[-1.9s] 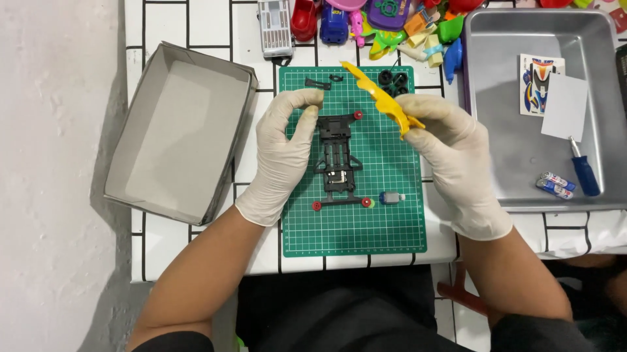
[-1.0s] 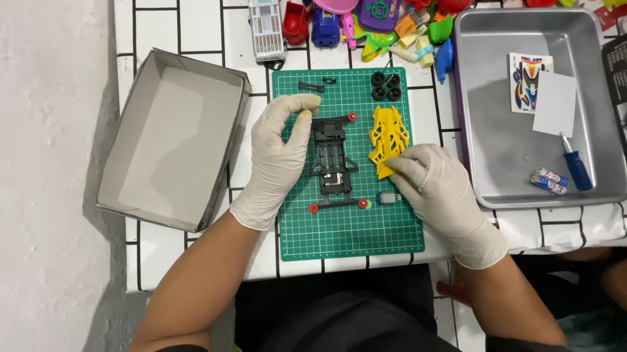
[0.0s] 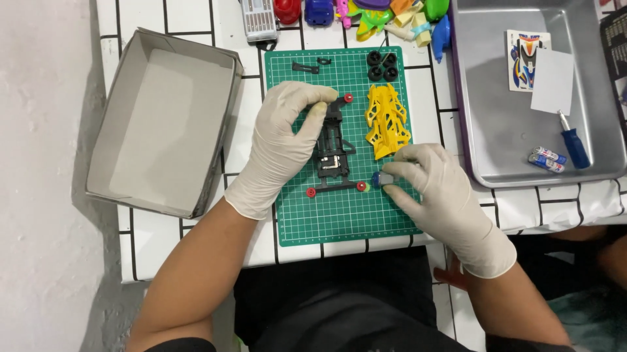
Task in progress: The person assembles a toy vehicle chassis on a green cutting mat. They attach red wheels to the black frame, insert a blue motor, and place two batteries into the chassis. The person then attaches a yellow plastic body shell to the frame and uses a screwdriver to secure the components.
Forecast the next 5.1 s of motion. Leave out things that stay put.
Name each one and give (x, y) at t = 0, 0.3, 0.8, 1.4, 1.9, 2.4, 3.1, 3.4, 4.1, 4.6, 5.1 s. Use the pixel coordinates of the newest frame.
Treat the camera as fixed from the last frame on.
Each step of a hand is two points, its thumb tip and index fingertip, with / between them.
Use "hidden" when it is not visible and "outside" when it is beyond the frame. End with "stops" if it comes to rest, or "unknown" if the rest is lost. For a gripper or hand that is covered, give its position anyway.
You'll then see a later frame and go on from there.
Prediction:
small blue and silver motor: (383, 179) (352, 118) (341, 104) (345, 112) (349, 111) (348, 113) (350, 124) (352, 126) (350, 128) stops
left hand: (324, 100)/(336, 97) (331, 102)/(337, 97) (345, 113)/(340, 88) (347, 118)/(346, 96) (349, 120)/(347, 91) (349, 122)/(347, 90) (350, 126)/(356, 105) (351, 128)/(357, 108) (348, 129)/(355, 107) (348, 133)/(357, 107) (344, 132)/(354, 112)
right hand: (389, 185)/(386, 168) (356, 129)/(353, 108) (340, 116)/(344, 94) (354, 116)/(352, 102) (358, 113)/(355, 103) (360, 111)/(356, 105) (359, 130)/(357, 112) (360, 142)/(354, 124) (358, 133)/(350, 125) stops

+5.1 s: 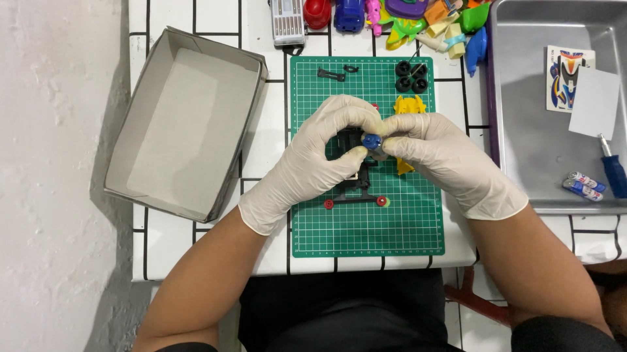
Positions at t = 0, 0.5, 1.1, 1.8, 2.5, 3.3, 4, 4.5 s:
small blue and silver motor: (373, 144) (374, 145) (373, 145) (386, 137) (358, 167) (347, 170) stops
left hand: (370, 148)/(383, 129) (369, 148)/(384, 131) (366, 147)/(384, 131) (333, 111)/(351, 113) (348, 148)/(360, 108) (344, 155)/(356, 114) stops
right hand: (380, 147)/(372, 139) (383, 152)/(376, 138) (379, 154)/(373, 138) (394, 136)/(380, 132) (360, 176)/(351, 159) (351, 174)/(347, 163) (352, 176)/(349, 166) (355, 174)/(352, 166)

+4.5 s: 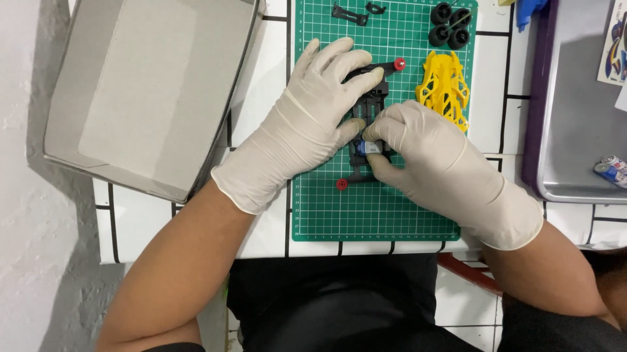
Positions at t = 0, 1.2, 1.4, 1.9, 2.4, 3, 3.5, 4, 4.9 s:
left hand: (356, 122)/(380, 74) (358, 124)/(380, 76) (359, 124)/(380, 76) (362, 128)/(380, 78) (364, 130)/(385, 55) (363, 126)/(381, 55) (363, 124)/(382, 53) (366, 125)/(384, 52) (358, 63)/outside
right hand: (373, 150)/(371, 139) (366, 151)/(366, 143) (365, 150)/(365, 145) (369, 150)/(365, 140) (370, 157)/(369, 138) (385, 126)/(379, 97) (387, 125)/(380, 92) (390, 124)/(382, 94) (471, 78)/(475, 59)

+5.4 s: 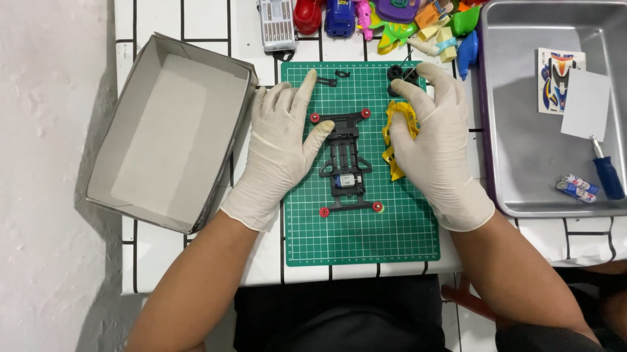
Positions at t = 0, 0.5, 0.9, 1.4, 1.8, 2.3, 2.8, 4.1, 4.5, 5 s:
blue and white AA battery: (576, 193) (576, 193) (570, 192) (563, 191) (559, 193) (560, 184) (407, 212) (402, 209) (398, 213) (369, 154)
blue and white AA battery: (582, 185) (582, 185) (577, 183) (571, 181) (571, 184) (573, 182) (416, 213) (413, 215) (408, 222) (353, 153)
left hand: (331, 124)/(310, 72) (332, 124)/(313, 74) (333, 124)/(315, 81) (323, 122)/(311, 88) (319, 125)/(308, 90) (321, 131)/(315, 102) (323, 132)/(319, 101) (335, 132)/(327, 99) (333, 136)/(326, 107) (356, 162)/(357, 126)
right hand: (403, 114)/(395, 85) (422, 107)/(420, 90) (556, 166)/(544, 148) (561, 189)/(569, 180) (564, 197)/(570, 191) (565, 188)/(567, 181) (411, 215)/(409, 209) (408, 210)/(408, 201) (405, 215)/(404, 210) (357, 154)/(357, 146)

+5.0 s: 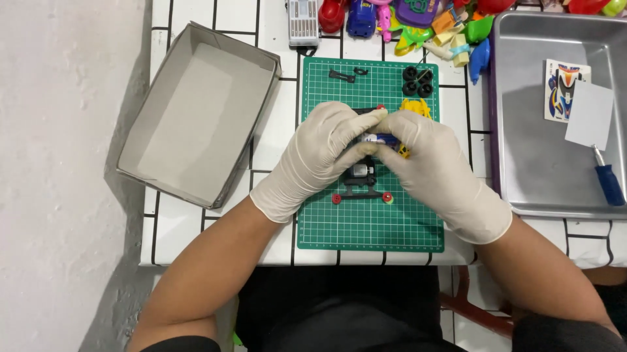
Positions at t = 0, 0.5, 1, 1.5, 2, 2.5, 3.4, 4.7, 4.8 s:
blue and white AA battery: (386, 141) (383, 131) (379, 122) (363, 141) (355, 145) (352, 145) (351, 147) (351, 138) (351, 138)
blue and white AA battery: (372, 138) (302, 74) (318, 93) (336, 108) (343, 116) (345, 117) (346, 117) (372, 117) (368, 117)
left hand: (375, 145)/(379, 110) (296, 80)/(312, 66) (319, 108)/(334, 104) (339, 127)/(338, 111) (338, 132)/(348, 111) (339, 134)/(348, 113) (352, 139)/(343, 123) (371, 119)/(369, 109) (364, 114)/(368, 101)
right hand: (375, 142)/(375, 133) (383, 118)/(381, 117) (387, 137)/(372, 112) (368, 155)/(360, 146) (361, 159)/(348, 152) (357, 157)/(351, 130) (354, 156)/(356, 133) (380, 125)/(387, 113) (379, 133)/(382, 117)

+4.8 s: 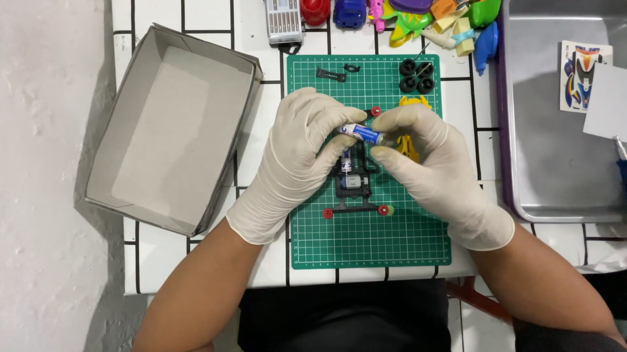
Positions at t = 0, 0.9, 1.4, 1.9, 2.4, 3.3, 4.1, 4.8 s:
blue and white AA battery: (346, 161) (346, 161) (346, 161) (346, 161) (346, 161) (347, 167) (343, 146) (350, 151)
blue and white AA battery: (362, 133) (372, 142) (359, 152) (356, 156) (357, 157) (359, 163) (357, 144) (362, 151)
left hand: (356, 134)/(360, 116) (351, 159)/(351, 113) (349, 160)/(351, 114) (351, 159)/(351, 112) (355, 159)/(354, 99) (351, 150)/(335, 93) (363, 157)/(370, 131) (373, 163)/(373, 146)
right hand: (375, 149)/(378, 131) (372, 147)/(368, 127) (358, 149)/(364, 140) (359, 148)/(356, 137) (359, 153)/(361, 110) (361, 159)/(359, 85) (380, 134)/(412, 47) (362, 141)/(365, 108)

